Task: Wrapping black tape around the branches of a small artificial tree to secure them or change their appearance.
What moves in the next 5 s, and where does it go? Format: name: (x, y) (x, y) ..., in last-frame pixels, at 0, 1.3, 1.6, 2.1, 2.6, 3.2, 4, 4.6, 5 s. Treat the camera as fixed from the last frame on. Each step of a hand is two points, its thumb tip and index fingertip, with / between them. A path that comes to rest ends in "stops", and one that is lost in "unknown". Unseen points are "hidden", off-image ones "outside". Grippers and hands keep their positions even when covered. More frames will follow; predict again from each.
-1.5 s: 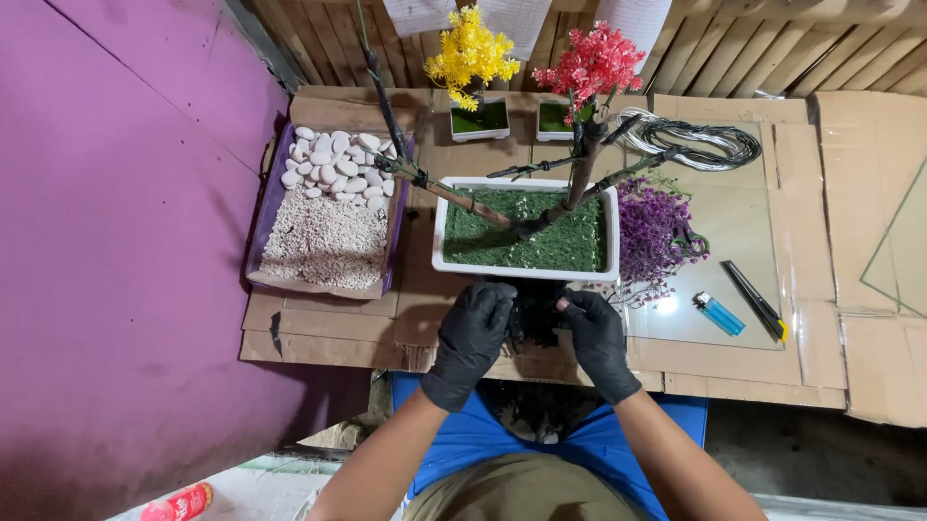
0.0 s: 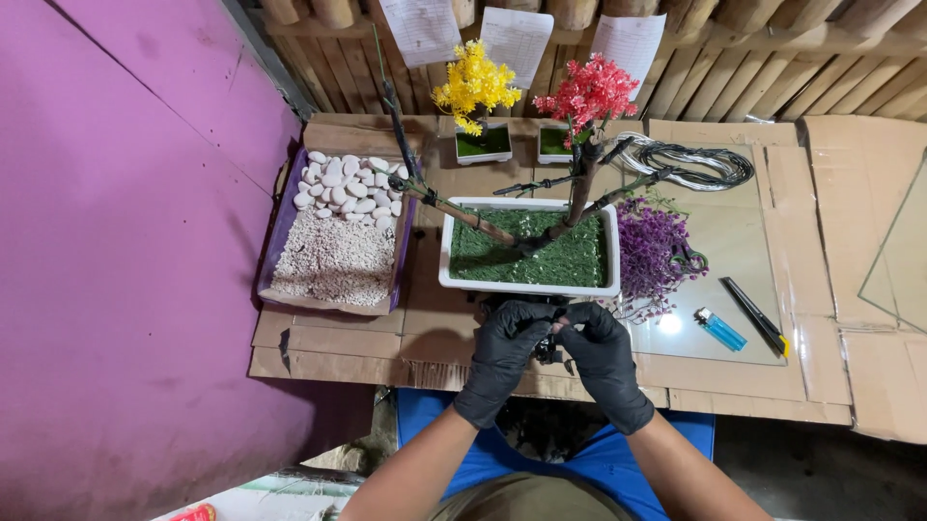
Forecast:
black tape strip: (558, 314) (529, 296) (534, 281) (561, 271) (563, 251) (541, 260) (606, 260) (625, 286) (622, 301)
left hand: (559, 319)/(557, 307) (482, 275)/(487, 277) (465, 266)/(471, 261) (471, 253)/(485, 253) (429, 236)/(438, 228) (331, 262)/(339, 261) (541, 307)/(551, 293) (509, 284)/(520, 295) (528, 298)/(530, 294)
right hand: (554, 326)/(560, 319) (553, 301)/(557, 297) (591, 287)/(593, 283) (635, 285)/(638, 272) (696, 255)/(702, 238) (767, 273)/(762, 260) (748, 243)/(727, 242) (761, 267)/(741, 296) (763, 290)/(750, 311)

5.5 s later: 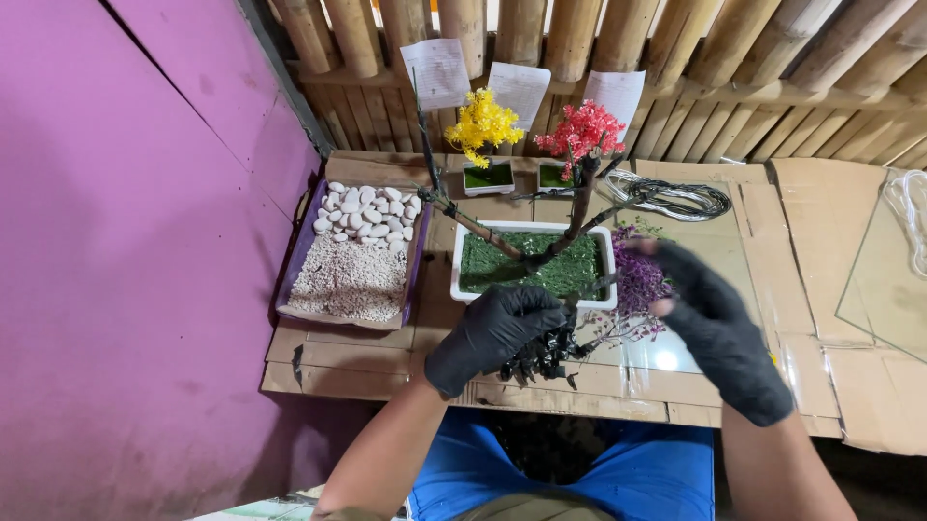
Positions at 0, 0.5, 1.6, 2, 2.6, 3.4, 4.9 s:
black tape strip: (594, 287) (544, 316) (541, 326) (606, 311) (549, 312) (595, 367) (597, 295)
left hand: (563, 317)/(564, 317) (530, 316)/(522, 303) (540, 317)/(538, 310) (535, 292)/(535, 289) (561, 284)/(558, 278) (506, 333)/(504, 314) (496, 267)/(497, 253)
right hand: (650, 307)/(639, 241) (546, 328)/(550, 306) (536, 328)/(535, 323) (682, 289)/(678, 291) (546, 330)/(544, 331) (604, 338)/(607, 329) (696, 317)/(693, 322)

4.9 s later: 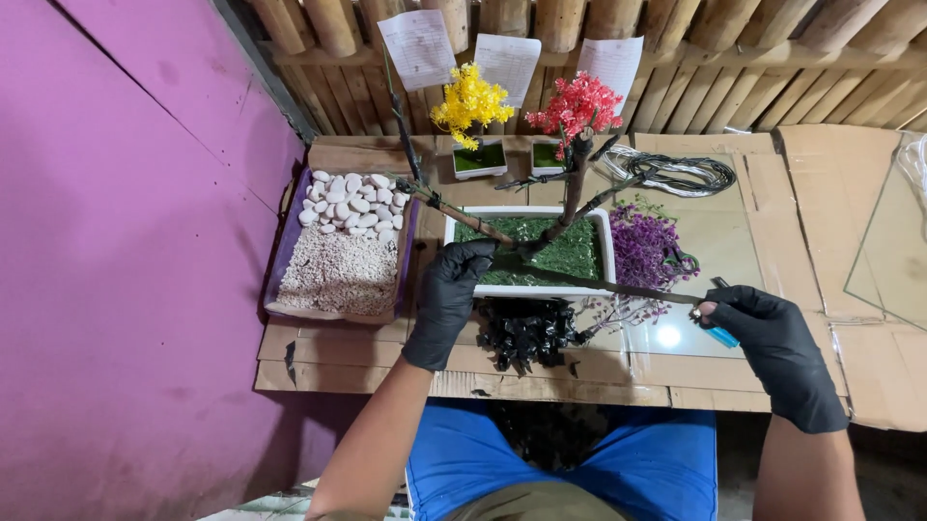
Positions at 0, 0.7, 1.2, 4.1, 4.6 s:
black tape strip: (597, 285) (567, 300) (533, 292) (532, 278) (532, 278)
left hand: (489, 259)/(489, 244) (465, 298)/(467, 290) (443, 278)/(440, 272) (470, 347)/(469, 299) (452, 322)/(466, 306)
right hand: (702, 306)/(699, 311) (668, 299)/(669, 308) (630, 285)/(636, 290) (738, 401)/(792, 389) (630, 260)/(620, 264)

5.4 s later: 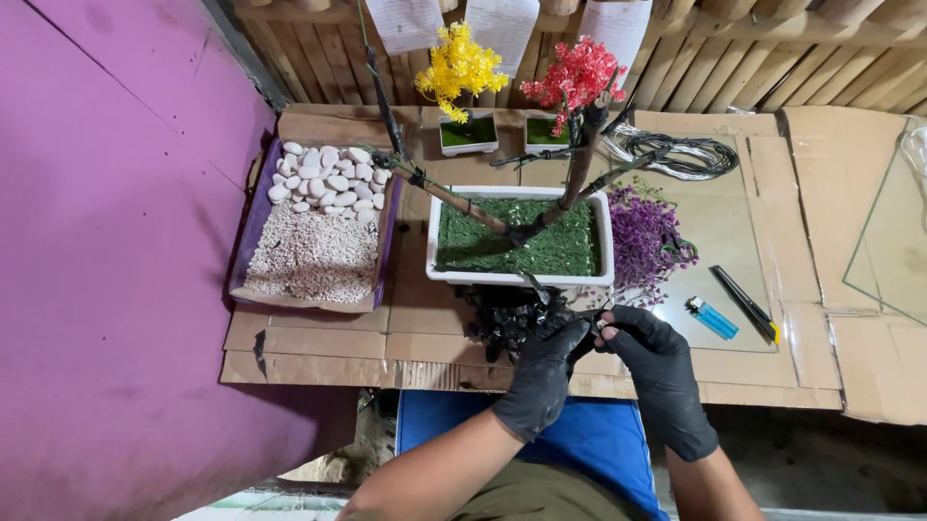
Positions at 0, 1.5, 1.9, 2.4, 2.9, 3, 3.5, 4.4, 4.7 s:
black tape strip: (558, 308) (583, 329) (570, 324) (542, 342) (546, 316) (536, 309) (547, 309) (553, 299) (556, 291)
left hand: (585, 324)/(577, 304) (495, 310)/(510, 293) (461, 293)/(487, 278) (417, 278)/(418, 266) (545, 282)/(553, 278) (529, 275)/(536, 270) (485, 271)/(482, 275) (430, 264)/(432, 263) (434, 258)/(435, 256)
right hand: (607, 331)/(605, 316) (671, 356)/(670, 341) (676, 349)/(675, 343) (652, 335)/(646, 340) (539, 342)/(538, 304) (545, 335)/(543, 318) (618, 334)/(612, 331) (670, 328)/(673, 322) (678, 320)/(679, 319)

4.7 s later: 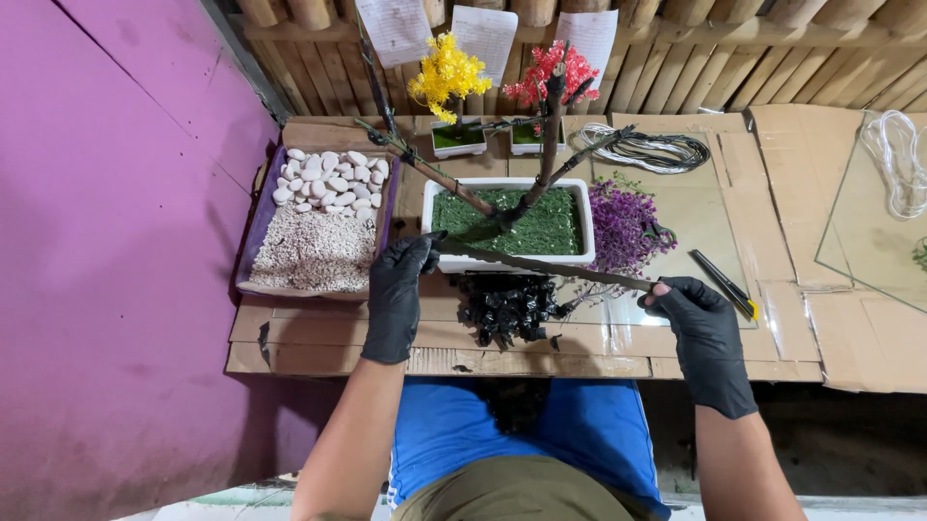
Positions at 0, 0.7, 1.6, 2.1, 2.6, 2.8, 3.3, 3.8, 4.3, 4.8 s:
black tape strip: (542, 266) (577, 259) (543, 260) (521, 248) (508, 257) (511, 281) (548, 277) (556, 267) (541, 278) (560, 296)
left hand: (429, 240)/(430, 239) (469, 233)/(472, 227) (539, 239)/(534, 234) (488, 217)/(478, 220) (421, 219)/(420, 200) (400, 208)/(409, 184) (549, 282)/(543, 270) (515, 269)/(513, 272) (527, 263)/(527, 269) (559, 293)/(552, 299)
right hand: (653, 284)/(654, 285) (691, 273)/(690, 274) (547, 290)/(545, 236) (541, 284)/(533, 270) (555, 276)/(548, 279) (558, 285)/(551, 293) (557, 280)/(546, 287) (614, 274)/(617, 289) (627, 212)/(622, 196) (559, 299)/(559, 296)

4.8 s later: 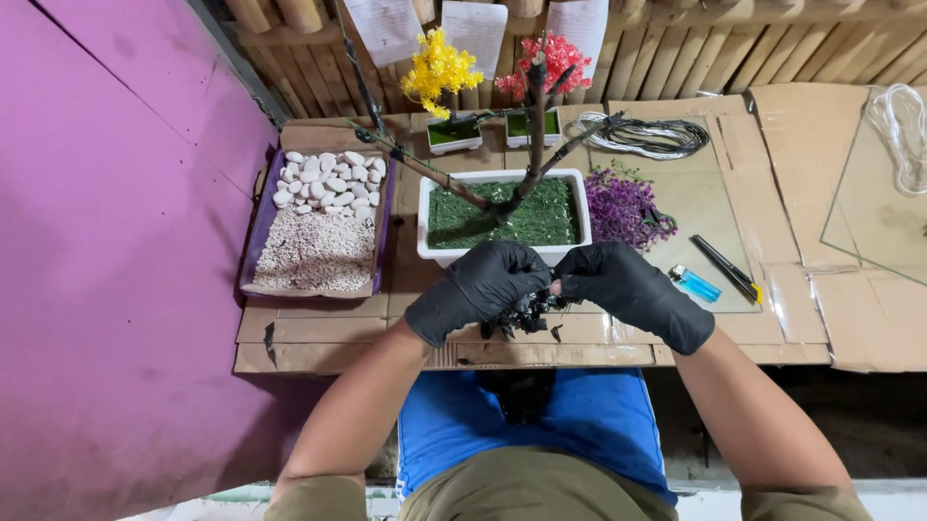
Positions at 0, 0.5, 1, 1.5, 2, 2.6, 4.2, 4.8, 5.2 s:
black tape strip: (552, 282) (541, 301) (503, 273) (530, 269) (534, 273) (534, 291) (501, 279) (517, 262) (521, 253)
left hand: (551, 279)/(544, 285) (527, 299)/(524, 301) (477, 275)/(467, 269) (519, 276)/(515, 269) (521, 281)/(517, 278) (529, 285)/(523, 278) (495, 275)/(491, 269) (511, 250)/(513, 242) (518, 243)/(517, 235)
right hand: (552, 285)/(552, 282) (575, 322)/(572, 322) (539, 279)/(532, 268) (571, 288)/(558, 257) (575, 280)/(579, 254) (587, 282)/(592, 248) outside (650, 276)/(661, 261) (677, 283)/(688, 267)

